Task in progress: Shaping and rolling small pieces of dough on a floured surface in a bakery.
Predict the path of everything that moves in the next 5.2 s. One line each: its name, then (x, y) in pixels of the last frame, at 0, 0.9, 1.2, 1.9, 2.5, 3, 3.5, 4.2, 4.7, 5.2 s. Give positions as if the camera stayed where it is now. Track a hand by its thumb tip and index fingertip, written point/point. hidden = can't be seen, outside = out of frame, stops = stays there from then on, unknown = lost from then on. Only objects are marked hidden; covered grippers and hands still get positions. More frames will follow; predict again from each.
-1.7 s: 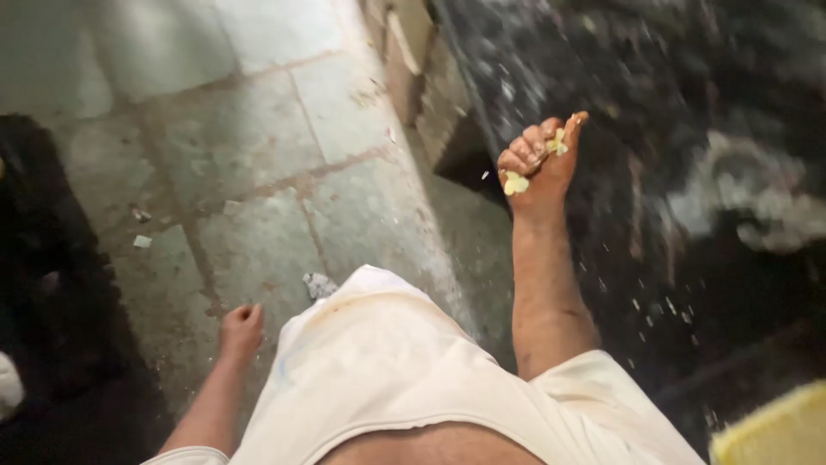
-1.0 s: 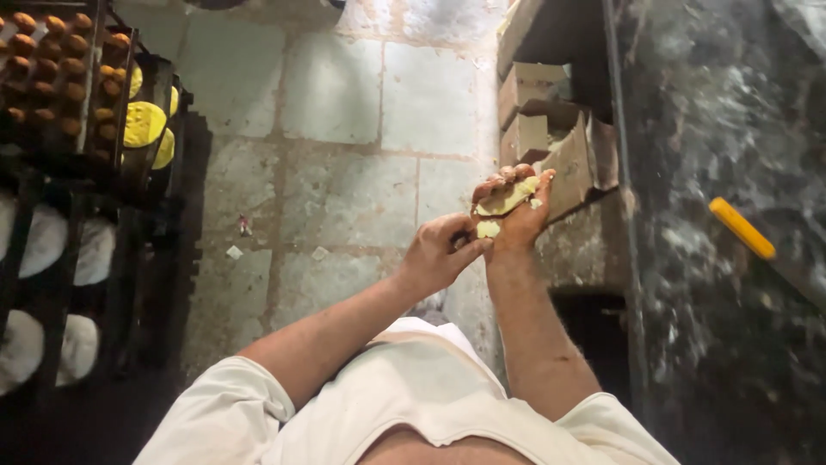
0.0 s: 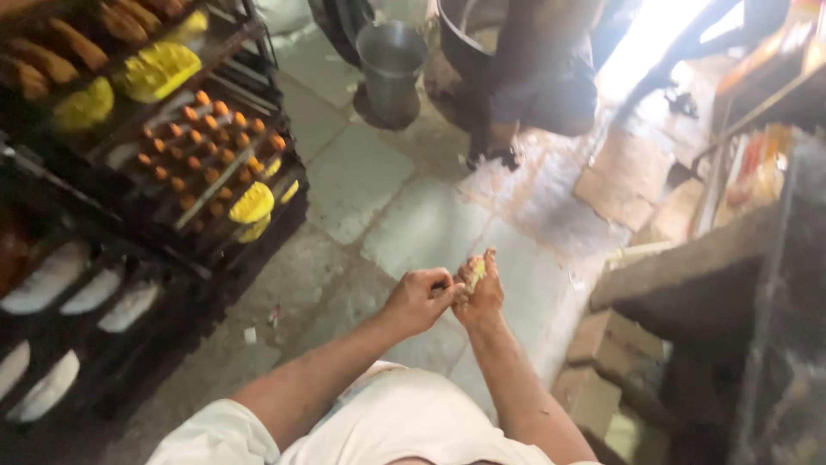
pale yellow dough scraps: (474, 273) (429, 91) (419, 24) outside outside hidden hidden hidden hidden hidden
left hand: (458, 291)/(448, 294) (407, 46)/(403, 70) outside outside (328, 67)/(322, 69) (317, 79)/(314, 87) (286, 39)/(282, 49) (313, 36)/(308, 46) (319, 61)/(311, 67) (345, 28)/(338, 34)
right hand: (494, 249)/(476, 267) (440, 60)/(427, 79) (428, 26)/(409, 35) outside outside outside (426, 21)/(423, 24) (430, 52)/(426, 57) (440, 58)/(435, 63) (447, 125)/(432, 129)

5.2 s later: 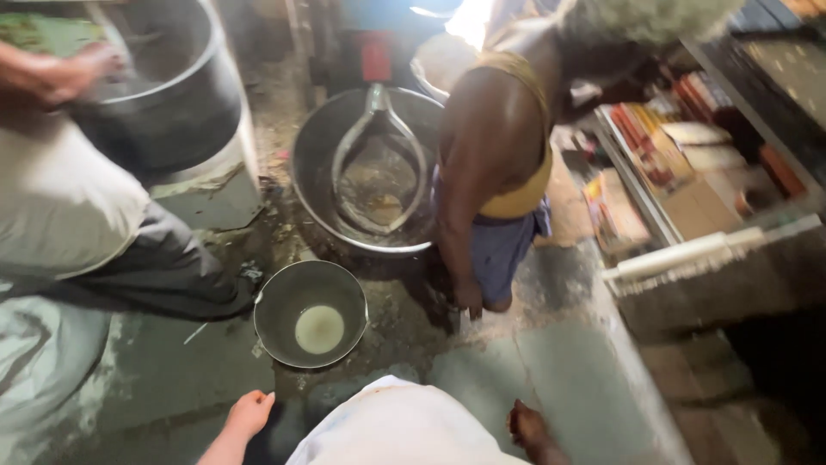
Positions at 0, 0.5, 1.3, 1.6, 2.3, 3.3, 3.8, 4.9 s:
left hand: (275, 391)/(266, 401) (307, 366)/(296, 370) (449, 353)/(442, 341) (506, 339)/(498, 332) (632, 327)/(617, 322) outside outside outside
right hand: (518, 395)/(510, 417) outside outside outside outside outside outside outside

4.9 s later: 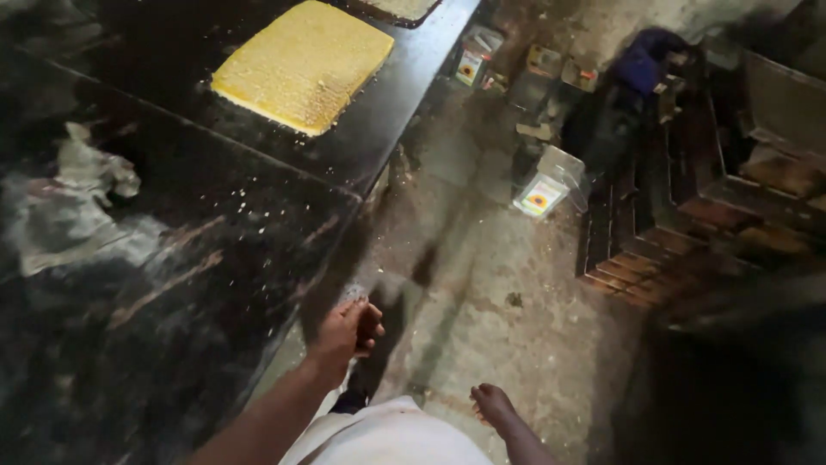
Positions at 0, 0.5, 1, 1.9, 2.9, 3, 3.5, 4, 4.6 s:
left hand: (363, 301)/(375, 316) (408, 172)/(415, 183) (459, 124)/(463, 133) (502, 45)/(511, 51) outside outside outside outside outside
right hand: (472, 388)/(472, 394) (532, 390)/(534, 374) unknown

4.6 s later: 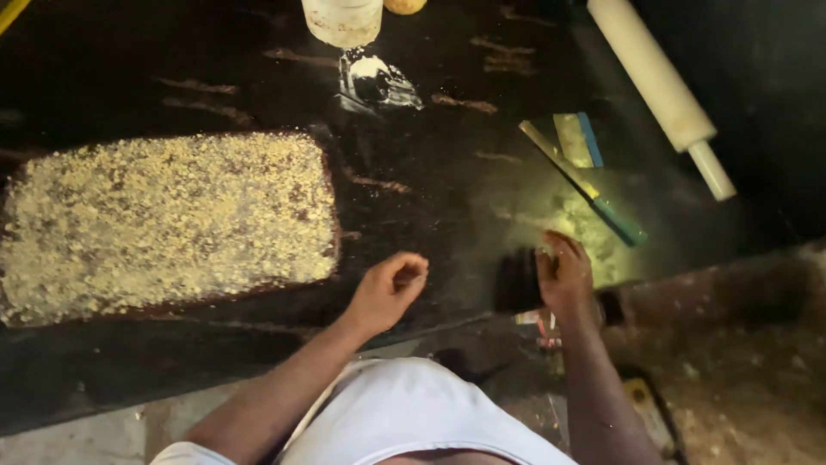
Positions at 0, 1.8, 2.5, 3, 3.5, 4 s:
small piece of yellow dough: (404, 5) hidden hidden (495, 230) (513, 236) (511, 242)
left hand: (421, 282)/(422, 263) (431, 281)/(412, 262) (437, 284)/(415, 270) (455, 293)/(434, 277) (454, 287)/(439, 270) (530, 175)/(508, 138)

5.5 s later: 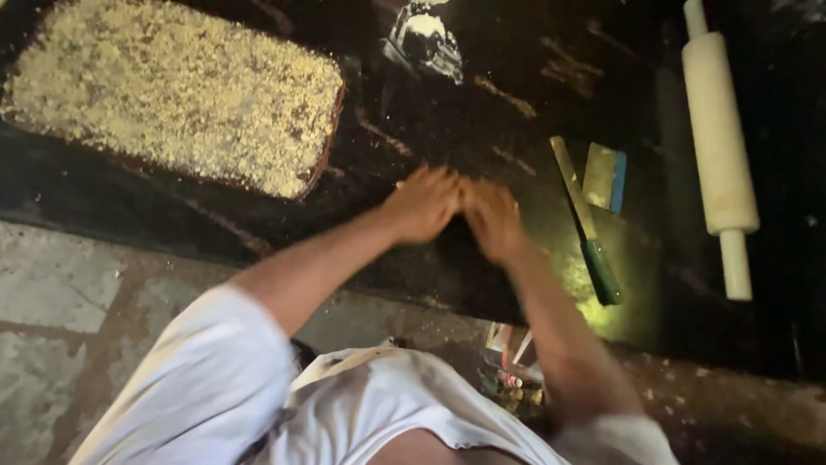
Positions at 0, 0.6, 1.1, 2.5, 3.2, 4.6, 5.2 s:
small piece of yellow dough: (462, 200) (463, 192) (462, 209) (461, 220) (458, 228) (460, 205) (469, 207)
left hand: (455, 201)/(459, 182) (450, 235)/(459, 186) (498, 144)/(486, 115) (419, 180)/(414, 169) (466, 165)/(478, 130) (451, 268)/(448, 221) (458, 216)/(446, 213)
right hand: (468, 206)/(462, 179) (477, 221)/(482, 187) (486, 155)/(495, 126) (513, 212)/(521, 206) (465, 161)/(481, 141) (451, 272)/(462, 223) (500, 180)/(496, 173)

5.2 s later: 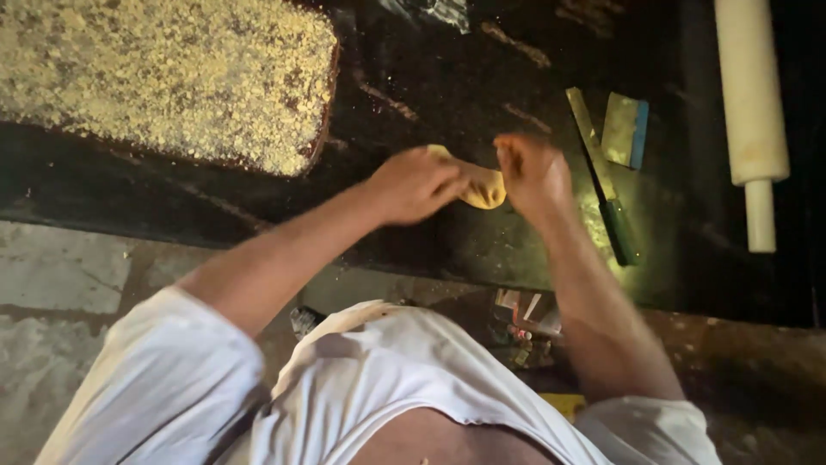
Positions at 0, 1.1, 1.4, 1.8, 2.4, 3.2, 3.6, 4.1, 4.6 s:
small piece of yellow dough: (472, 182) (460, 212) (460, 207) (474, 144) (459, 193) (509, 203) (514, 44) stops
left hand: (461, 192)/(448, 189) (435, 277)/(439, 239) (460, 266)/(457, 203) (485, 106)/(471, 60) (412, 179)/(423, 150) (312, 225)/(299, 193) (289, 222)/(258, 194) stops
right hand: (504, 151)/(500, 143) (466, 273)/(468, 241) (455, 248)/(467, 206) (493, 100)/(516, 73) (532, 193)/(538, 170) (520, 178)/(522, 157) (632, 13)/(627, 12) (412, 107)/(435, 65) (390, 0)/outside

